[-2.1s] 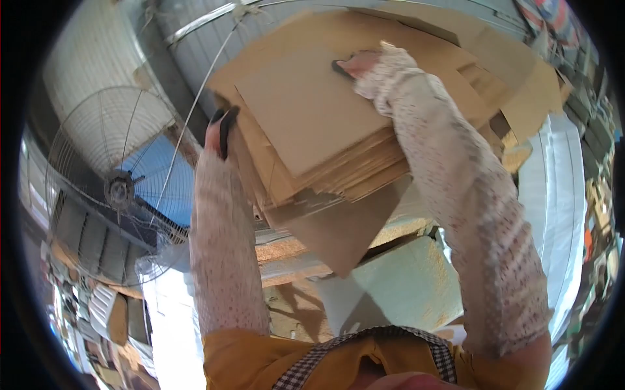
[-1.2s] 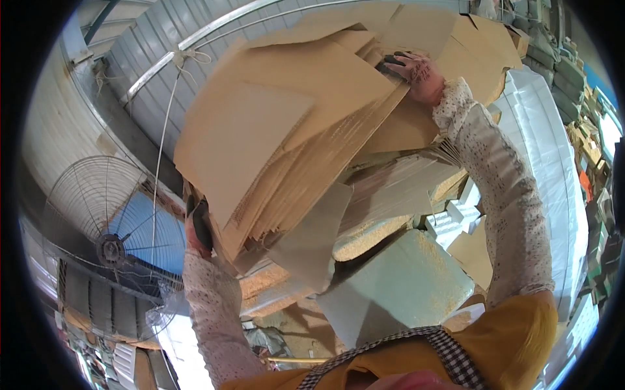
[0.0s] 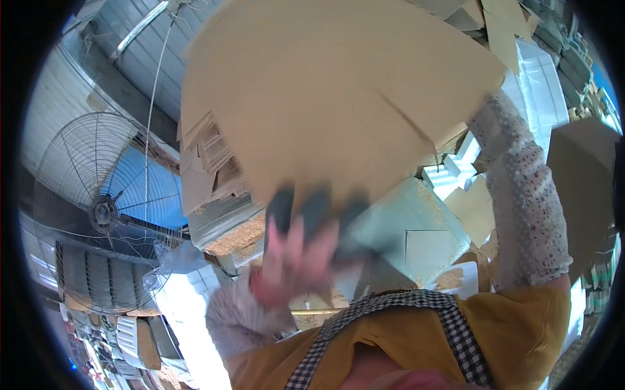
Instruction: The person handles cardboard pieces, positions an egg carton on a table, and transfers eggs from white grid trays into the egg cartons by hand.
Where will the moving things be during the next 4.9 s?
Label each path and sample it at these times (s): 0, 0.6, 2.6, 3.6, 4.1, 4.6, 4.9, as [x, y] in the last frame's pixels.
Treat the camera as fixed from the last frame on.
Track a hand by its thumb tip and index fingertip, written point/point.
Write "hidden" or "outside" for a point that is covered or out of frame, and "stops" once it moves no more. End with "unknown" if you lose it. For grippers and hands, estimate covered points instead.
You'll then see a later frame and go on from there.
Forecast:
stack of brown cardboard sheets: [332, 97] [320, 20] stops
small square cardboard piece: [428, 253] [428, 253] [417, 272] [457, 281] [470, 283] [498, 240] [507, 237]
brown cardboard flap: hidden hidden [454, 326] [446, 355] [427, 359] [471, 303] [487, 293]
white foam grid tray: hidden [484, 305] [484, 305] hidden hidden [508, 296] [531, 276]
left hand: [341, 246]/[334, 198] [340, 224]/[338, 201] [383, 278]/[384, 267] [479, 312]/[488, 310] [482, 279]/[486, 273] [500, 249]/[501, 246] [515, 243]/[518, 242]
right hand: [392, 30]/[391, 4] [443, 317]/[445, 312] [449, 322]/[455, 316] [443, 362]/[439, 367] [416, 355]/[420, 356] [484, 318]/[487, 314] [473, 316]/[480, 310]

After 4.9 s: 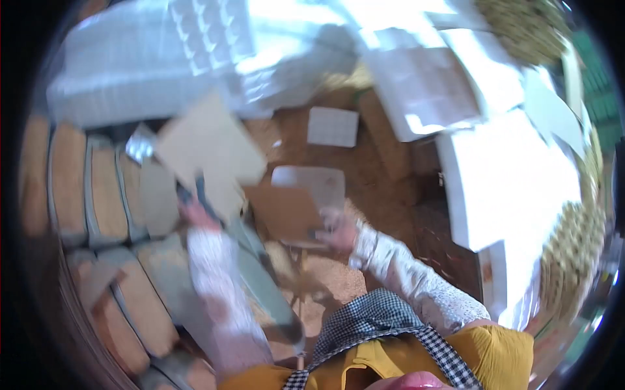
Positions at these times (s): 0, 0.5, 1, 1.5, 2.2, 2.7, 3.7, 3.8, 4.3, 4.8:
small square cardboard piece: [210, 151] [328, 313] [365, 277] [316, 113] [322, 59] [356, 39] [522, 94] [516, 81] [515, 111] [528, 246]
brown cardboard flap: [283, 213] [413, 321] [463, 339] [423, 191] [506, 10] [461, 194] [541, 105] [541, 93] [547, 170] [484, 351]
creased rectangular cardboard piece: hidden [467, 62] [467, 62] [467, 62] hidden [498, 135] [570, 121] [576, 109] [593, 196] [503, 363]
overlapping flat cardboard pieces: [552, 107] [552, 107] [552, 107] [552, 107] [552, 107] [552, 107] [533, 122] [529, 103] [557, 103] [547, 273]
left hand: [182, 178]/[194, 157] [299, 327]/[311, 323] [344, 297]/[355, 278] [294, 163]/[307, 151] [304, 66]/[317, 66] [340, 43]/[351, 46] [527, 92]/[522, 88] [521, 78]/[518, 74] [527, 118]/[520, 104] [560, 241]/[555, 233]
right hand: [319, 240]/[316, 220] [421, 358]/[425, 346] [467, 370]/[473, 360] [468, 182]/[472, 145] unknown

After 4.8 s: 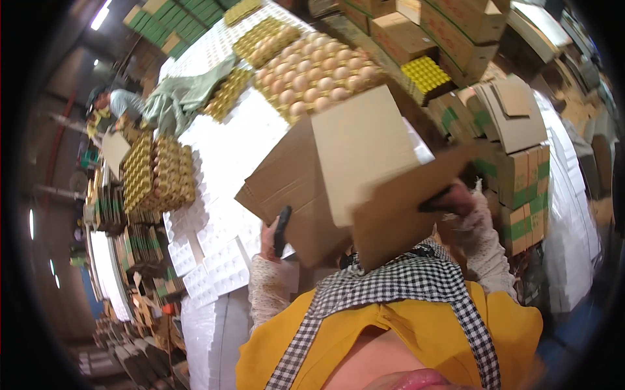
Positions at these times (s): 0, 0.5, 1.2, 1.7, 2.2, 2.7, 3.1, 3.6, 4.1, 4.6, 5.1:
small square cardboard piece: [303, 214] [442, 125] [529, 136] [516, 131] hidden hidden hidden hidden hidden hidden hidden
brown cardboard flap: [405, 214] [459, 196] [510, 164] [502, 162] hidden hidden hidden hidden hidden hidden hidden
creased rectangular cardboard piece: [415, 200] [466, 135] [514, 156] [513, 155] hidden hidden hidden hidden hidden hidden hidden
overlapping flat cardboard pieces: [327, 166] [475, 93] [533, 118] [515, 114] stops
tan square cardboard piece: hidden hidden [384, 94] [384, 94] [384, 94] [377, 101] [371, 94] [395, 50] [440, 39] outside [506, 53]
pale rectangular cardboard piece: hidden hidden [369, 111] [369, 111] [369, 111] [381, 107] [391, 104] [426, 50] [472, 48] [471, 34] [530, 80]
small flat cardboard piece: hidden hidden [393, 151] [393, 151] [393, 151] [393, 151] [415, 149] [431, 106] [487, 89] [546, 138] [512, 140]
left hand: [282, 210]/[283, 203] [464, 149]/[452, 134] [438, 124]/[437, 127] [408, 150]/[411, 154] [396, 125]/[378, 121] [379, 126]/[371, 117] [365, 125]/[357, 124] [384, 86]/[376, 85] [409, 64]/[402, 61] [432, 34]/[423, 31] [484, 62]/[485, 65]
right hand: [432, 204]/[419, 181] [505, 158]/[519, 136] [535, 165]/[536, 166] [529, 145]/[530, 148] [485, 78]/[487, 73] [402, 134]/[398, 126] [418, 138]/[420, 140] [439, 76]/[435, 74] [482, 82]/[480, 80] [549, 122]/[545, 120] [511, 114]/[511, 108]

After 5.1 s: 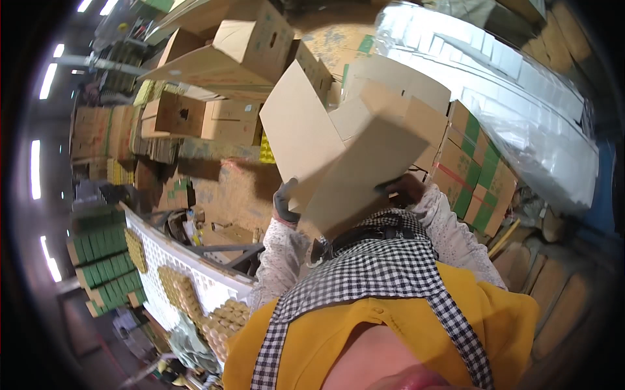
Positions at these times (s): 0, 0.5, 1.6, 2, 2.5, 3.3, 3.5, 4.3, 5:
tan square cardboard piece: [301, 132] [253, 94] hidden hidden hidden hidden hidden hidden hidden
pale rectangular cardboard piece: [363, 177] [373, 147] [296, 123] hidden hidden hidden hidden hidden hidden
large grey cardboard sheets: [207, 82] [207, 82] [207, 82] [207, 82] [207, 82] [204, 86] [198, 86] [158, 76] [152, 114]
left hand: [295, 179]/[302, 170] [258, 111]/[268, 112] [209, 187]/[212, 187] [161, 130]/[161, 124] [181, 93]/[183, 86] [208, 104]/[214, 96] [201, 109]/[210, 99] [152, 91]/[155, 81] [158, 157]/[160, 153]
right hand: [381, 202]/[376, 184] [420, 194]/[426, 180] [252, 158]/[257, 157] [229, 121]/[238, 118] [245, 100]/[251, 101] [225, 96]/[229, 96] [226, 86]/[228, 92] [161, 70]/[163, 72] [174, 151]/[180, 146]

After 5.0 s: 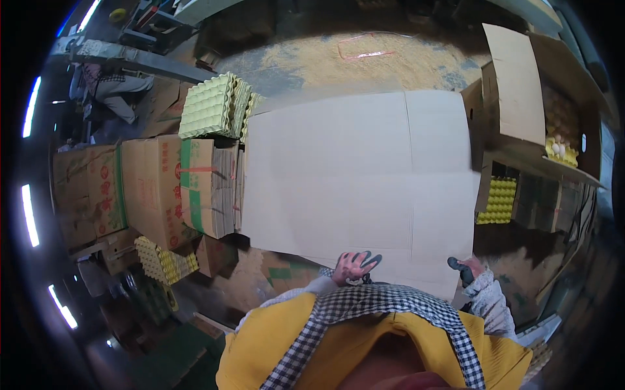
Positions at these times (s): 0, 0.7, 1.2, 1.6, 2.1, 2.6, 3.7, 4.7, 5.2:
large grey cardboard sheets: [361, 185] [364, 178] [358, 176] [353, 162] [379, 95] [594, 275] hidden hidden hidden
left hand: [363, 269]/[374, 262] [275, 168]/[250, 165] [277, 176]/[256, 173] [266, 210]/[269, 212] [250, 194]/[252, 191] [294, 111]/[296, 97] unknown
right hand: [456, 261]/[453, 247] [499, 213]/[496, 213] [481, 143]/[480, 144] [489, 123]/[483, 103] unknown

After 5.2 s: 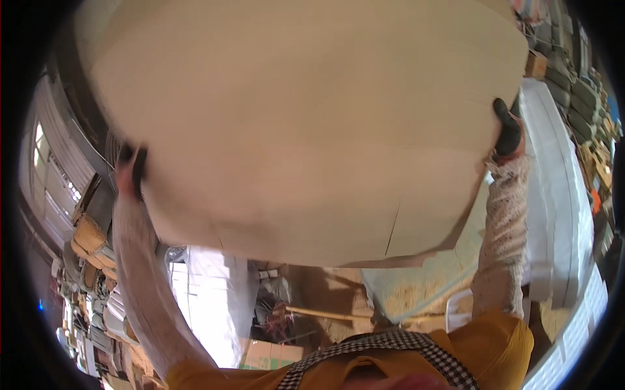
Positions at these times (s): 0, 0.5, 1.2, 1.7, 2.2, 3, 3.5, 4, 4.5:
large grey cardboard sheets: [312, 127] [398, 64] [397, 66] [401, 87] [401, 87] hidden hidden hidden hidden
left hand: [133, 147]/[130, 137] [433, 201]/[437, 165] [336, 126]/[331, 99] [363, 290]/[365, 256] unknown
right hand: [493, 100]/[493, 76] [464, 99]/[466, 95] [446, 56]/[438, 55] [449, 298]/[442, 293] outside unknown

